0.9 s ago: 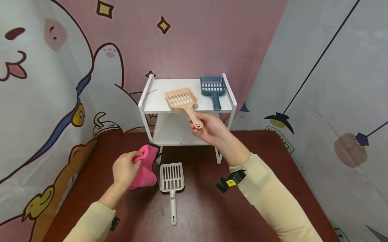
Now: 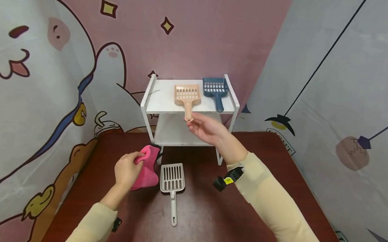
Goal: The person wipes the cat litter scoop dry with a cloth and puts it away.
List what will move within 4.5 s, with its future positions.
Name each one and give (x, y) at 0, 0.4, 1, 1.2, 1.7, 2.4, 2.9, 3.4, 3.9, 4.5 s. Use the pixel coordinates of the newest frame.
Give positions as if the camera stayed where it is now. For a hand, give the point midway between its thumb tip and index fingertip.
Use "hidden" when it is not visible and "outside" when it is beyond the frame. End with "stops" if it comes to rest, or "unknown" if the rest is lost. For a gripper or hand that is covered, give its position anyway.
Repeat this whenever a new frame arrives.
white litter scoop: (173, 187) (173, 187) (173, 187) (173, 187) (173, 187) (173, 187) (173, 185) (172, 185) (176, 182) (177, 179)
right hand: (193, 113) (195, 111) (197, 114) (196, 125) (191, 165) (184, 190) (185, 188) (183, 188) (183, 184) (186, 182)

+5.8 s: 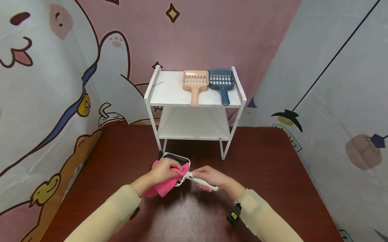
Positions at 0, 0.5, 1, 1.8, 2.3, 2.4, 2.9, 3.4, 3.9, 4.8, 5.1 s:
white litter scoop: (183, 173) (184, 171) (186, 172) (184, 177) (185, 178) (185, 177) (191, 168) (194, 168) (197, 165) (193, 172) (192, 169)
pink cloth: (166, 181) (159, 178) (153, 171) (165, 177) (157, 177) (154, 175) (160, 178) (153, 174) (150, 171) (169, 169) (161, 168)
left hand: (186, 175) (178, 171) (166, 155) (184, 166) (174, 160) (168, 157) (177, 165) (167, 167) (159, 155) (183, 163) (170, 158)
right hand: (195, 177) (197, 176) (202, 177) (197, 181) (198, 181) (200, 181) (204, 174) (208, 174) (210, 177) (202, 180) (204, 180)

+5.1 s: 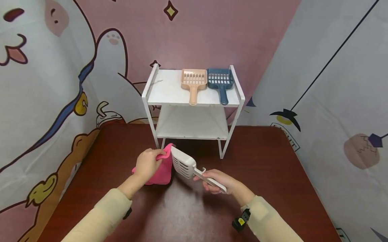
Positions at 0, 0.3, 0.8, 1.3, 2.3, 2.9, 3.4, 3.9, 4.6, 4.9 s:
white litter scoop: (190, 169) (198, 161) (194, 167) (190, 168) (192, 164) (193, 165) (193, 162) (192, 167) (190, 158) (185, 156)
pink cloth: (159, 168) (153, 170) (155, 169) (167, 167) (165, 165) (163, 162) (146, 166) stops
left hand: (168, 157) (162, 157) (164, 156) (183, 161) (176, 161) (176, 164) (155, 156) (152, 155) (148, 154) (146, 153)
right hand: (202, 180) (207, 173) (206, 174) (202, 172) (204, 171) (206, 170) (209, 168) (211, 178) (207, 170) (206, 166)

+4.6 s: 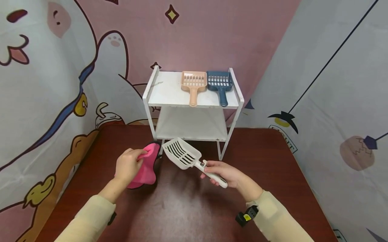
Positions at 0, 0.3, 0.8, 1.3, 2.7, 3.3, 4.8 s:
white litter scoop: (190, 159) (185, 157) (179, 143) (171, 117) (166, 91) (166, 87) (165, 80)
right hand: (207, 171) (205, 167) (203, 155) (192, 130) (170, 107) (171, 108) (170, 104)

